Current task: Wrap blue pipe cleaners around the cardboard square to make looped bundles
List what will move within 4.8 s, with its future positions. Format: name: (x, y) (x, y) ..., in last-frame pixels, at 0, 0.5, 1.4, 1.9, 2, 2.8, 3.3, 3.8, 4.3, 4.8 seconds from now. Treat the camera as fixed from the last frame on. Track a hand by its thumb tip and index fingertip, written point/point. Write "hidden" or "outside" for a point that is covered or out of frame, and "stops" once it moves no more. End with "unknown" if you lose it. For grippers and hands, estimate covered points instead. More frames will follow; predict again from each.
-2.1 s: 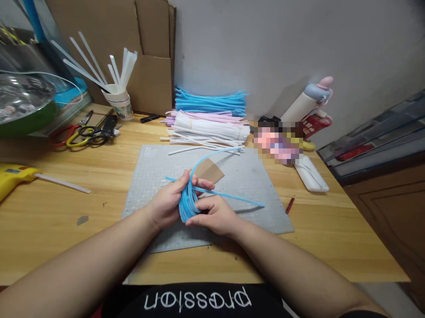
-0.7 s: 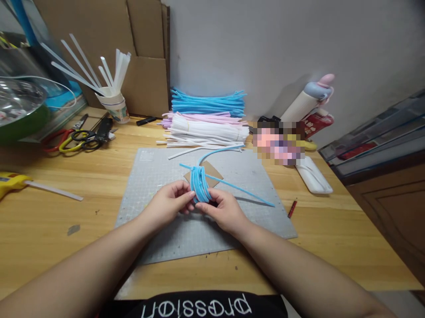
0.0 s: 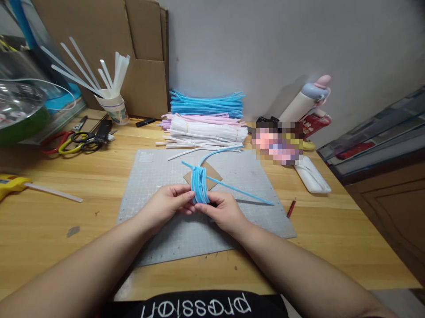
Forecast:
looped blue pipe cleaner bundle: (199, 185) (197, 193) (194, 199) (189, 217) (189, 220) (187, 214) (189, 207) (188, 207) (188, 207) (190, 210)
left hand: (200, 194)/(199, 200) (198, 191)/(193, 205) (179, 187)/(187, 173) (193, 218)/(199, 202) (194, 213)/(192, 215) (190, 197)/(189, 196) (191, 186)/(194, 179) (189, 194)/(195, 193) (191, 192)/(186, 191) (192, 194)/(182, 191)
right hand: (194, 206)/(193, 208) (192, 215)/(195, 217) (191, 222)/(202, 226) (200, 231)/(199, 234) (200, 232)/(200, 235) (196, 235)/(199, 233) (196, 229)/(200, 229) stops

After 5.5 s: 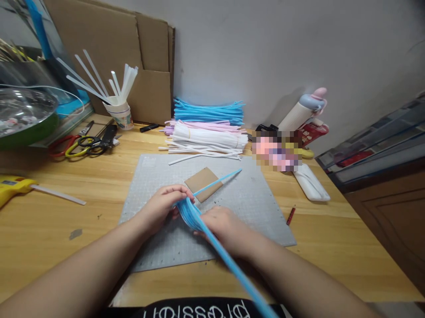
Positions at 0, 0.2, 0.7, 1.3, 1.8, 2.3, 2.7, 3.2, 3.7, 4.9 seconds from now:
looped blue pipe cleaner bundle: (190, 214) (191, 214) (192, 214) (188, 213) (191, 211) (193, 209) (191, 208) (191, 211) (195, 206) (193, 208)
left hand: (191, 195)/(192, 201) (195, 191)/(193, 193) (195, 199)/(197, 205) (194, 194)/(190, 203) (196, 201)/(195, 203) (196, 199)/(193, 202) (196, 195)/(194, 199) (196, 197)/(193, 202) (190, 201)/(195, 193) (191, 195)/(193, 194)
right hand: (195, 233)/(199, 234) (196, 231)/(200, 233) (196, 231)/(200, 233) (196, 230)/(196, 230) (200, 225)/(199, 225) (201, 224)/(198, 223) (200, 224)/(197, 224) (195, 231)/(195, 229) (197, 225)/(199, 227) (196, 228)/(199, 230)

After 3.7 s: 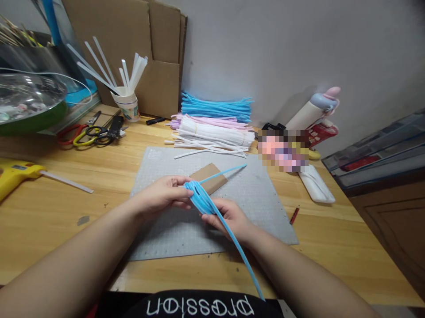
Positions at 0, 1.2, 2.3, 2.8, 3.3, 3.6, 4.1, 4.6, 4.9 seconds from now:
looped blue pipe cleaner bundle: (201, 199) (199, 201) (202, 211) (204, 214) (204, 214) (205, 212) (202, 212) (201, 209) (206, 194)
left hand: (197, 193)/(201, 186) (198, 188)/(199, 188) (207, 201)/(208, 200) (210, 204)/(205, 201) (211, 202)/(207, 198) (209, 199)/(205, 198) (209, 199)/(205, 194) (206, 192)/(201, 189) (207, 196)/(199, 192)
right hand: (202, 217)/(204, 220) (202, 221)/(204, 223) (205, 208)/(203, 206) (210, 207)/(207, 212) (208, 204)/(209, 204) (212, 203)/(213, 201) (204, 204)/(208, 201) (198, 205)/(199, 206) (209, 193)/(206, 193)

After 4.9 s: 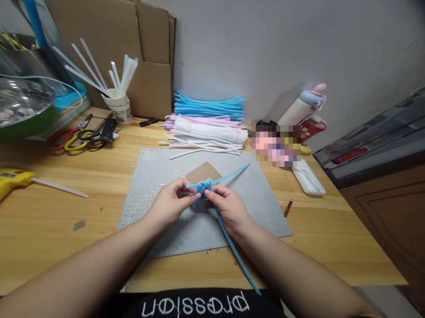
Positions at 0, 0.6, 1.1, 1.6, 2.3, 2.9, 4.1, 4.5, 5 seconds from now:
looped blue pipe cleaner bundle: (201, 193) (199, 195) (198, 195) (201, 197) (202, 197) (202, 199) (203, 194) (203, 196) (202, 206)
left hand: (203, 194)/(195, 190) (201, 194)/(201, 196) (206, 198)/(201, 202) (205, 201)/(205, 204) (208, 207)/(209, 210) (211, 210)/(212, 213) (203, 195)/(196, 205) (202, 194)/(204, 190) (203, 192)/(205, 189)
right hand: (204, 191)/(201, 192) (203, 194)/(205, 193) (201, 198)/(201, 199) (201, 202)/(204, 209) (198, 202)/(196, 204) (199, 203)/(191, 195) (207, 187)/(207, 184) (206, 188)/(206, 186) (201, 196)/(206, 191)

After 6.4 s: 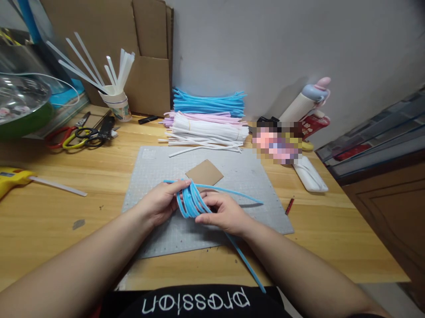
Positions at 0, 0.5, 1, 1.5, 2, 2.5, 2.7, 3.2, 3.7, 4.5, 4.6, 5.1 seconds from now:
looped blue pipe cleaner bundle: (191, 201) (192, 196) (199, 196) (200, 198) (202, 199) (201, 197) (200, 196) (198, 197) (202, 202) stops
left hand: (193, 183)/(195, 188) (194, 180)/(194, 183) (202, 194)/(202, 192) (205, 199)/(199, 193) (199, 187)/(199, 186) (204, 195)/(205, 187) (204, 196)/(202, 189) (204, 195)/(205, 187) (202, 192)/(202, 185) (205, 197)/(208, 185) (205, 197)/(208, 188) (206, 197)/(203, 195)
right hand: (194, 221)/(192, 218) (204, 197)/(205, 206) (204, 199)/(203, 198) (204, 203)/(206, 201) (199, 211)/(203, 201) (205, 205)/(201, 203) (207, 204)/(199, 202) (208, 208)/(203, 209) (210, 193)/(206, 185) (211, 196)/(212, 195) stops

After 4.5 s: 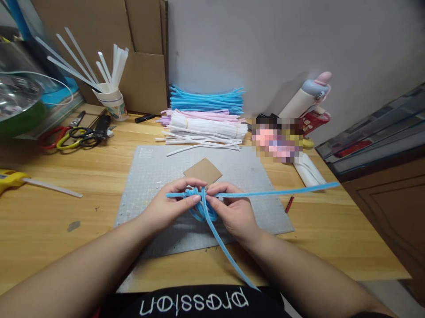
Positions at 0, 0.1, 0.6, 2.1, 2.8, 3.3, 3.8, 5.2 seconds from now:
looped blue pipe cleaner bundle: (202, 205) (202, 205) (199, 203) (198, 200) (197, 202) (197, 202) (194, 205) (196, 212)
left hand: (202, 197)/(205, 185) (201, 197)/(205, 187) (203, 197)/(200, 195) (203, 201)/(200, 197) (203, 201)/(200, 199) (203, 200)/(200, 199) (201, 195)/(198, 193) (199, 194)/(197, 195)
right hand: (208, 196)/(209, 195) (207, 196)/(209, 195) (205, 197)/(207, 195) (205, 198)/(210, 194) (205, 198)/(210, 195) (205, 198)/(211, 196) (199, 202)/(203, 195) (197, 202)/(201, 199)

